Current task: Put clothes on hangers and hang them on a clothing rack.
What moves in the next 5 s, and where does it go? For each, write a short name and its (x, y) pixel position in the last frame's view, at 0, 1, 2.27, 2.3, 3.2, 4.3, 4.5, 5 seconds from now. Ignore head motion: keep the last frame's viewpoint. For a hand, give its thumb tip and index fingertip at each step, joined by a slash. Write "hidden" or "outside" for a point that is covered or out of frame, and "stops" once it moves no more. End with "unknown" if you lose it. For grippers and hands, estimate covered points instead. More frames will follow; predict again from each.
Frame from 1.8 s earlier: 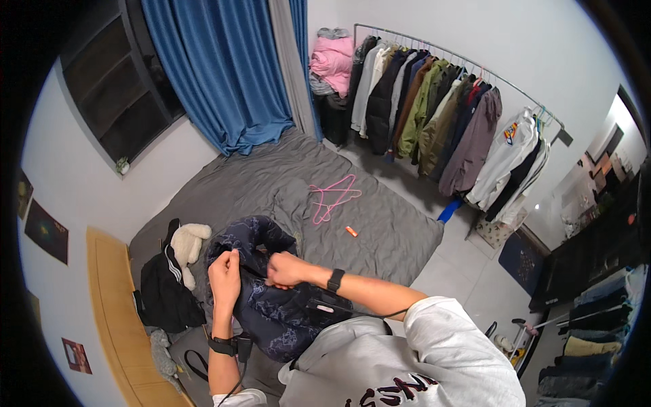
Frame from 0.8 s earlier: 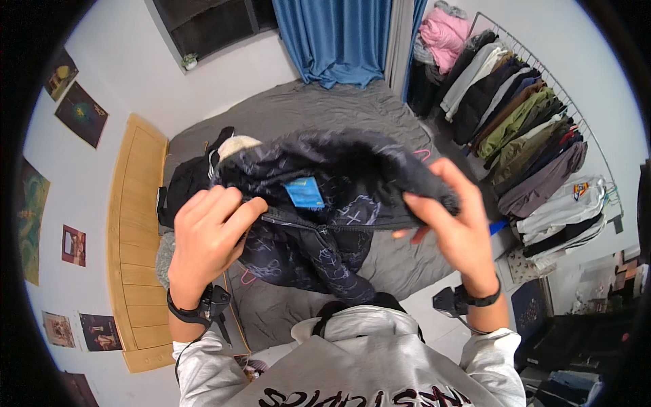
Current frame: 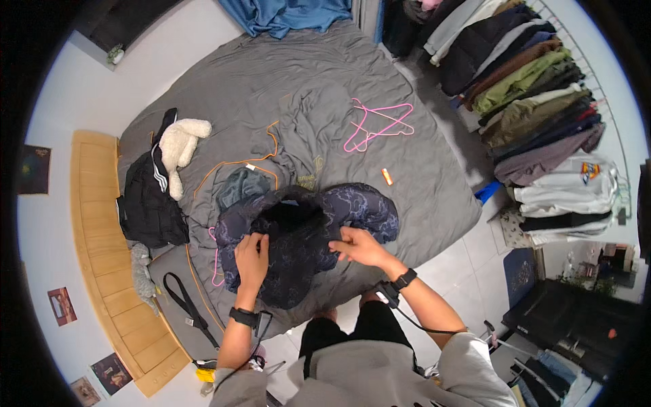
dark patterned puffer jacket: (300, 236) (318, 218) (298, 237) (296, 241) (276, 347) (277, 283) (277, 278) (277, 268)
pink plastic hanger: (376, 122) (375, 125) (406, 118) (408, 119) (328, 282) (336, 279) (334, 278) (360, 243)
left hand: (268, 241)/(264, 242) (317, 227)/(313, 224) (267, 235)/(265, 246) (267, 239)/(264, 252) (229, 316)/(223, 332) (348, 263)/(325, 250) (344, 255)/(336, 249) (343, 261)/(343, 264)
right hand: (334, 239)/(337, 237) (369, 113)/(373, 108) (420, 133)/(417, 156) (419, 136)/(415, 160) (374, 285)/(374, 280) (322, 289)/(330, 286) (319, 289)/(327, 287) (342, 250)/(347, 255)

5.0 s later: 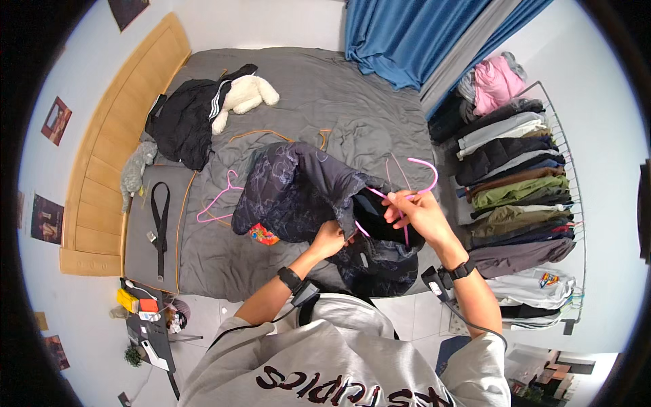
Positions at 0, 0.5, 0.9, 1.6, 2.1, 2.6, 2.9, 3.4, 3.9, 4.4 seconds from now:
dark patterned puffer jacket: (315, 203) (334, 211) (335, 217) (336, 221) (340, 227) (334, 228) (328, 230) (320, 233) (322, 229) (433, 220)
pink plastic hanger: (397, 201) (402, 208) (400, 217) (400, 217) (399, 218) (385, 223) (376, 222) (374, 232) (400, 224) (533, 243)
left hand: (355, 232)/(351, 237) (343, 245)/(338, 248) (355, 248)/(348, 252) (358, 258)/(354, 249) (357, 265)/(349, 253) (363, 259)/(354, 254) (360, 263)/(354, 257) (362, 272)/(355, 267) (364, 268)/(361, 258) (415, 189)/(424, 156)
right hand: (392, 193)/(386, 205) (416, 192)/(420, 188) (357, 256)/(360, 247) (366, 249)/(367, 247) (397, 235)/(398, 236) (385, 240)/(383, 241) (371, 242)/(373, 241) (364, 243)/(361, 248) (393, 233)/(389, 239) (516, 238)/(506, 251)

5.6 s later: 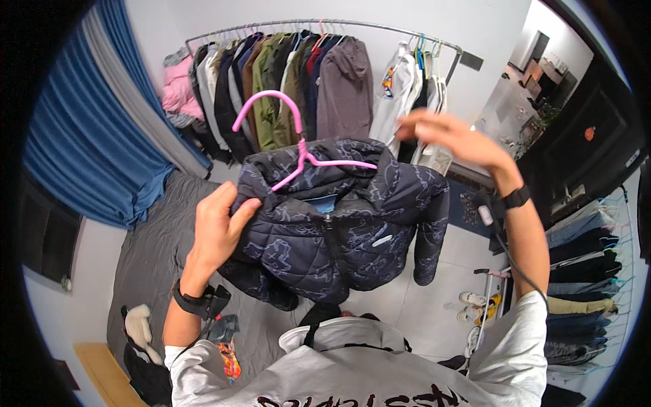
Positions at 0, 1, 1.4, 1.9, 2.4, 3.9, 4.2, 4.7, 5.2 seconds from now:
dark patterned puffer jacket: (331, 226) (316, 178) (307, 155) (311, 150) (286, 144) (143, 148) (146, 147) (150, 145) (151, 134)
pink plastic hanger: (304, 155) (312, 144) (296, 142) (296, 145) (231, 133) (92, 143) (103, 137) (118, 128) (140, 115)
tan hooded jacket: hidden hidden hidden hidden hidden (200, 35) (200, 35) (196, 39) (191, 44)
black puffer jacket: (224, 102) (224, 102) (224, 102) (224, 102) (224, 102) (235, 126) (237, 130) (238, 130) (250, 124)
blue sweater: hidden (252, 58) (252, 58) (252, 58) (252, 58) (252, 58) (246, 94) (250, 87) (247, 96)
brown leather jacket: (248, 92) (248, 92) (248, 92) (248, 92) (248, 92) (248, 92) (248, 92) (280, 132) (288, 128)
light green jacket: (263, 102) (263, 102) (263, 102) (263, 102) (263, 102) (263, 102) (263, 102) (287, 133) (289, 129)
dark gray jackets: (279, 81) (279, 81) (279, 81) (279, 81) (279, 81) (279, 81) (279, 81) (279, 81) (277, 101)
left hand: (258, 202)/(231, 206) (264, 182)/(238, 175) (220, 206)/(217, 206) (247, 208)/(239, 175) (207, 199)/(197, 201) (91, 179)/(87, 196) (99, 173)/(94, 192) (110, 160)/(101, 182) (123, 151)/(112, 169)
right hand: (414, 135)/(398, 132) (384, 158)/(392, 146) (371, 128)/(378, 119) (363, 126)/(371, 118) (316, 104)/(317, 96) (217, 72)/(216, 66) (211, 74)/(208, 68) (217, 70)/(209, 65) (221, 72)/(225, 60)

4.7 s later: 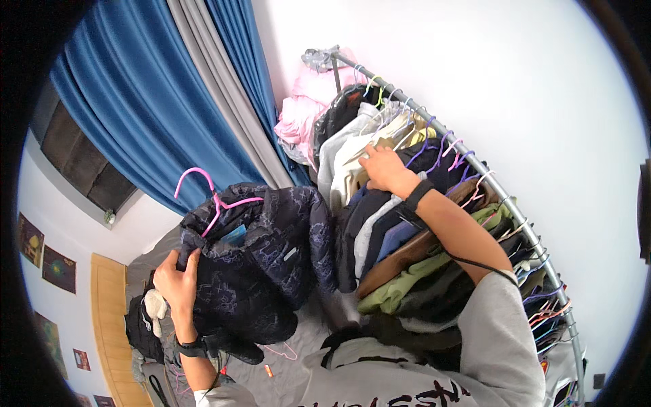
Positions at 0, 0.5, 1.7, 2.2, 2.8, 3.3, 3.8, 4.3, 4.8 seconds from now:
dark patterned puffer jacket: (254, 259) (253, 248) (346, 205) (356, 177) (343, 150) (361, 159) (367, 130) (367, 148) (367, 140)
pink plastic hanger: (218, 202) (239, 204) (398, 160) (377, 125) (358, 111) (395, 124) (383, 83) (383, 102) (370, 88)
tan hooded jacket: (374, 162) (368, 162) (411, 169) (403, 175) (402, 173) (408, 175) (414, 179) stops
black puffer jacket: (356, 224) (363, 225) (364, 259) (356, 257) (344, 247) (349, 245) (350, 241) (350, 242) (354, 235)
blue sweater: (399, 239) (389, 246) (404, 262) hidden hidden hidden hidden hidden hidden
brown leather jacket: (395, 265) (394, 264) (401, 282) hidden hidden hidden hidden hidden hidden
light green jacket: (402, 287) (401, 283) (422, 303) (428, 305) (420, 304) (413, 300) (491, 228) (486, 239) (484, 235)
dark gray jackets: (432, 300) (407, 296) (426, 315) hidden hidden hidden hidden hidden hidden
left hand: (195, 249)/(177, 268) (216, 246)/(196, 258) (372, 172)/(359, 172) (355, 136)/(341, 139) (335, 121)/(322, 124) (369, 136)/(357, 139) (356, 107)/(340, 113) (353, 149)/(344, 152) (345, 131)/(337, 136)
right hand: (372, 181)/(366, 164) (376, 191)/(387, 173) (401, 228)/(413, 213) (403, 236)/(410, 221) (403, 231)/(408, 219) (398, 227)/(406, 213) (397, 224)/(403, 212) (398, 229)/(405, 212) (391, 217)/(394, 195)

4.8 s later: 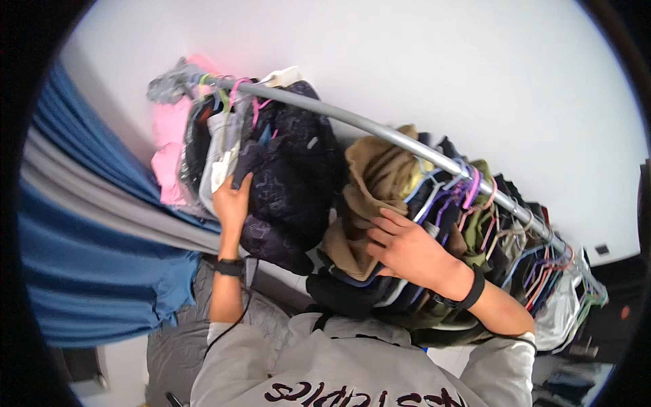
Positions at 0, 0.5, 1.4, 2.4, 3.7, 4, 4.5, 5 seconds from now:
dark patterned puffer jacket: (287, 178) (275, 211) stops
pink plastic hanger: (254, 104) (270, 113) stops
tan hooded jacket: (371, 198) (364, 200) hidden (381, 179) (279, 196) stops
black puffer jacket: (341, 290) (390, 255) hidden (375, 283) (328, 224) stops
blue sweater: hidden (426, 275) (426, 275) (426, 275) (426, 275) (414, 267) (391, 238) (359, 237)
brown leather jacket: hidden (443, 270) (443, 270) (443, 270) (443, 270) (443, 270) (443, 270) (453, 220)
light green jacket: (476, 224) (460, 273) (460, 273) (460, 273) (460, 273) (460, 273) (460, 273) (464, 261)
mauve hooded jacket: hidden hidden (488, 312) (511, 307) hidden hidden hidden hidden
left hand: (249, 176)/(243, 184) (249, 186)/(239, 176) (499, 210)/(509, 186) (402, 240)/(375, 189) (393, 241)/(370, 195) (420, 244)/(411, 204) (364, 219)/(354, 178) (459, 279)/(441, 228)
right hand: (384, 272)/(375, 248) (567, 288)/(584, 269) (522, 284)/(526, 263) (517, 296)/(534, 270) (523, 293)/(533, 274) (521, 291)/(530, 272) stops

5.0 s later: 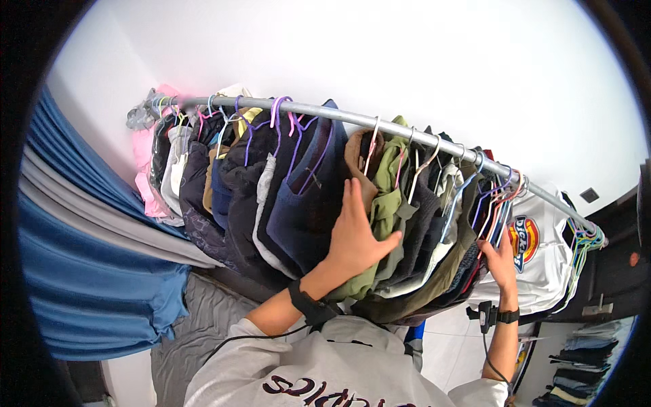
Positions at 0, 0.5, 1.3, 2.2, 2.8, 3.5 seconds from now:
brown leather jacket: (358, 168) (307, 168) (323, 207) (323, 207) (323, 207) hidden
light green jacket: (384, 209) (341, 206) (360, 211) (360, 211) (360, 211) hidden
dark gray jackets: (419, 229) (419, 229) (397, 214) (389, 212) (404, 212) hidden
mauve hooded jacket: hidden (469, 280) (475, 254) (464, 267) (455, 250) (455, 250)
left hand: (392, 232)/(351, 179) (314, 206)/(294, 168) (393, 218)/(379, 185) (412, 269)/(407, 261) (406, 277)/(412, 269) (504, 314)/(506, 315)
right hand: (482, 241)/(488, 222) (480, 243)/(489, 219) (479, 244)/(491, 213) (467, 244)/(477, 211) (489, 263)/(513, 234) (497, 368)/(509, 360)

